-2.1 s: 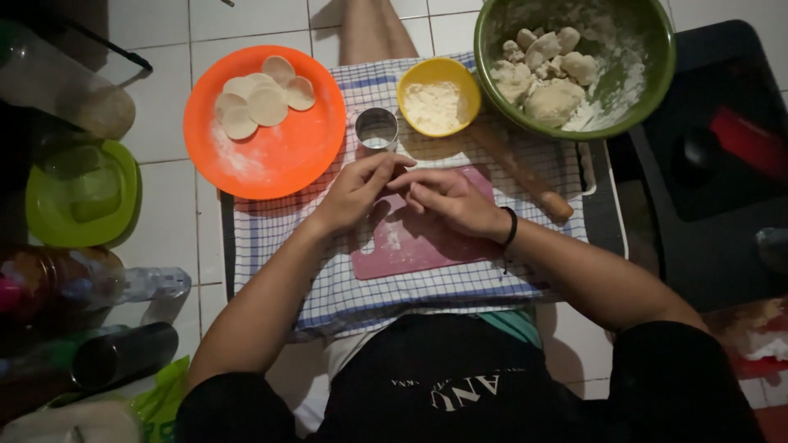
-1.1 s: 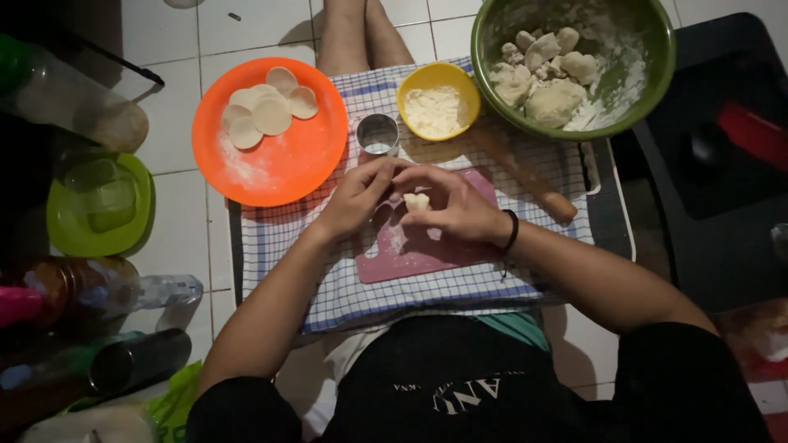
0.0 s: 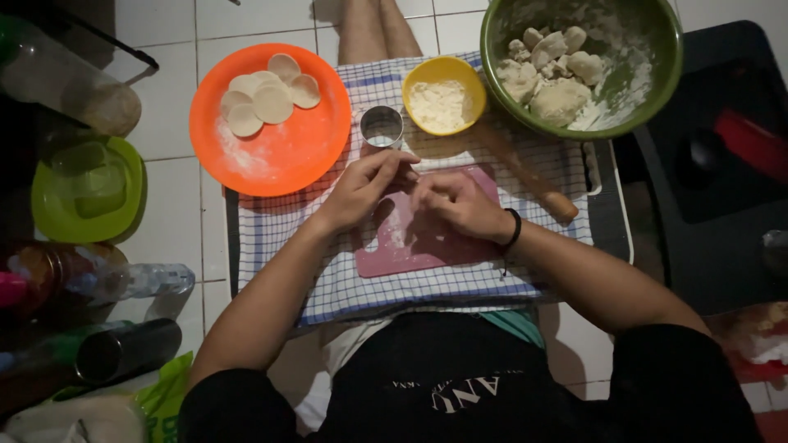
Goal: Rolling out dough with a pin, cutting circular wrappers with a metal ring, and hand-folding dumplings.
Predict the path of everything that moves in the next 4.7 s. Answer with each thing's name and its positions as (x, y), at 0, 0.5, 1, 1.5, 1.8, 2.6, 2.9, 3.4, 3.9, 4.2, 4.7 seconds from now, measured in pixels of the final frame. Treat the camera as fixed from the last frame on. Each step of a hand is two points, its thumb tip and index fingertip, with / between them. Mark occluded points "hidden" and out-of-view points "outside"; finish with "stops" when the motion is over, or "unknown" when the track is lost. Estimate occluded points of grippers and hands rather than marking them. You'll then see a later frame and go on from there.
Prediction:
small piece of pale dough: (433, 199) (441, 207) (414, 203) hidden hidden hidden (415, 196) (427, 187) (422, 188) hidden hidden
right hand: (419, 195)/(414, 210) (406, 216)/(420, 222) (402, 223)/(386, 189) (413, 200)/(397, 191) (414, 192)/(399, 191) (419, 188)/(408, 204) (405, 211)/(389, 177) (415, 195)/(397, 167) (416, 195)/(399, 177) (418, 199)/(396, 201) (419, 197)/(445, 231)

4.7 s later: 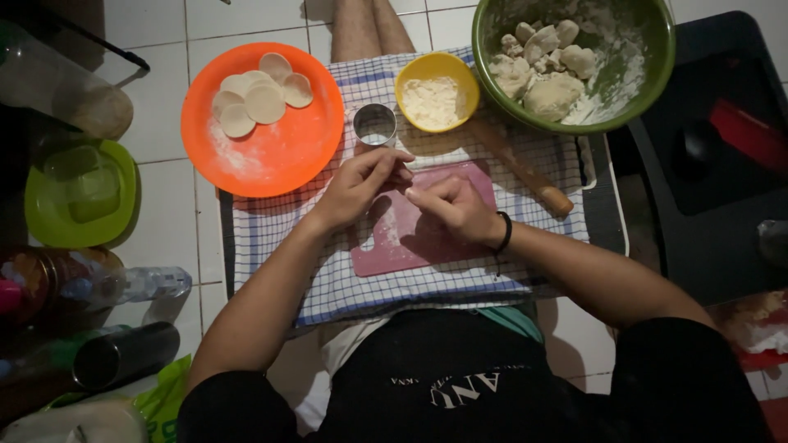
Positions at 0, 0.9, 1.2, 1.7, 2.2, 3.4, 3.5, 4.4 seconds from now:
right hand: (415, 196)/(442, 229) (401, 214)/(391, 177) (411, 199)/(390, 167) (414, 183)/(391, 167) (418, 188)/(435, 225) (411, 186)/(390, 158) (413, 181)/(392, 157) (398, 215)/(394, 186)

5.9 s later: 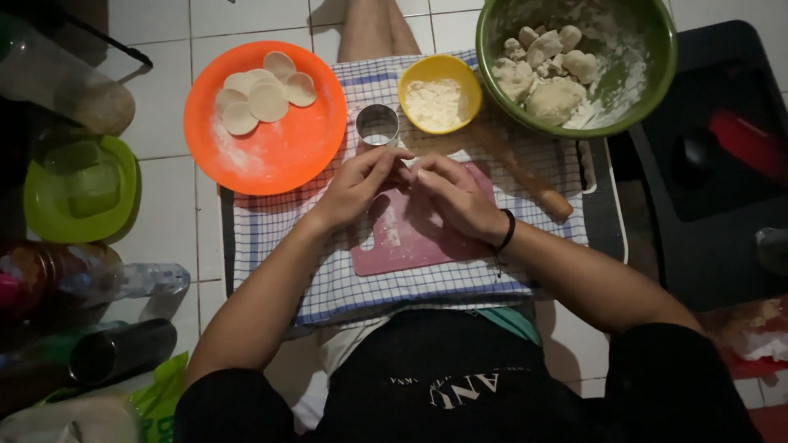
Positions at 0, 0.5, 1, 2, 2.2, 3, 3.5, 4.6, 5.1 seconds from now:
right hand: (424, 169)/(410, 179) (401, 201)/(399, 181) (408, 180)/(386, 163) (415, 181)/(430, 217) (424, 176)/(388, 165) (408, 188)/(392, 161) (412, 180)/(393, 153) (402, 198)/(390, 164) (407, 197)/(398, 180)

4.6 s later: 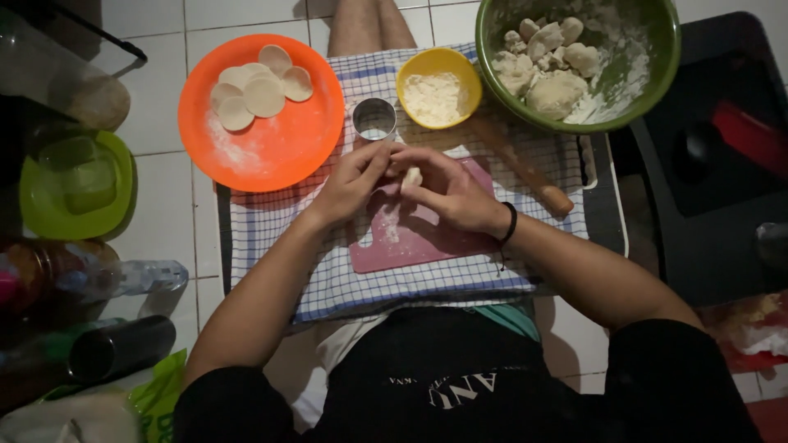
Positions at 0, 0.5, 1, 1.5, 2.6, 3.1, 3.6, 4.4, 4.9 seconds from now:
right hand: (403, 195)/(391, 161) (407, 194)/(399, 177) (407, 205)/(400, 193) (411, 183)/(391, 181) (411, 194)/(401, 198) (418, 187)/(433, 214) (411, 198)/(430, 224) (412, 186)/(395, 183) (402, 204)/(392, 147)

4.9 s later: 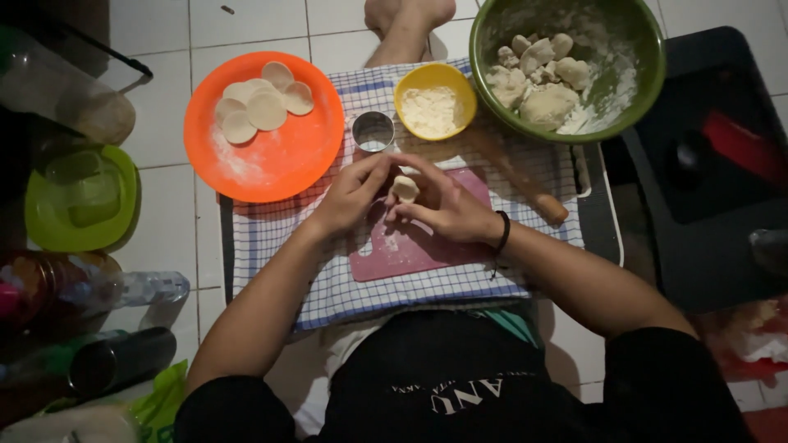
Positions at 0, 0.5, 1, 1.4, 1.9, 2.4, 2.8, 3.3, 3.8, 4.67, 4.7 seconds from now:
right hand: (397, 212)/(387, 156) (396, 216)/(387, 180) (402, 206)/(392, 208) (398, 216)/(389, 210) (406, 188)/(388, 187) (403, 200)/(389, 201) (403, 198)/(385, 199) (400, 198)/(388, 189) (397, 212)/(381, 203) (390, 218)/(377, 202) (390, 219)/(378, 206)

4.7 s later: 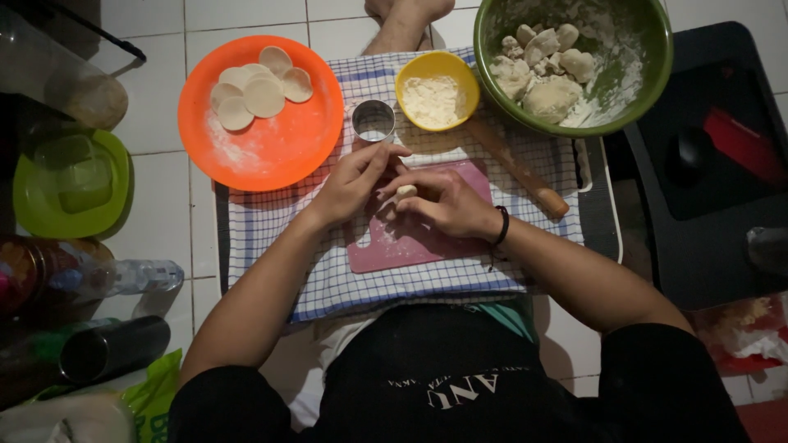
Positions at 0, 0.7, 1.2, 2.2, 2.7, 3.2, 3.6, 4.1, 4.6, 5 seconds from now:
small piece of pale dough: (406, 192) (416, 177) (407, 189) (417, 186) (415, 178) (413, 182) (407, 190) (402, 205) (411, 184) (411, 182)
right hand: (394, 210)/(382, 195) (405, 185)/(393, 179) (408, 183)/(392, 176) (412, 188)/(398, 191) (401, 203)/(394, 168) (409, 182)/(395, 182) (401, 203)/(386, 191) (403, 220)/(393, 201) (400, 188)/(386, 180) (405, 189)/(391, 188)

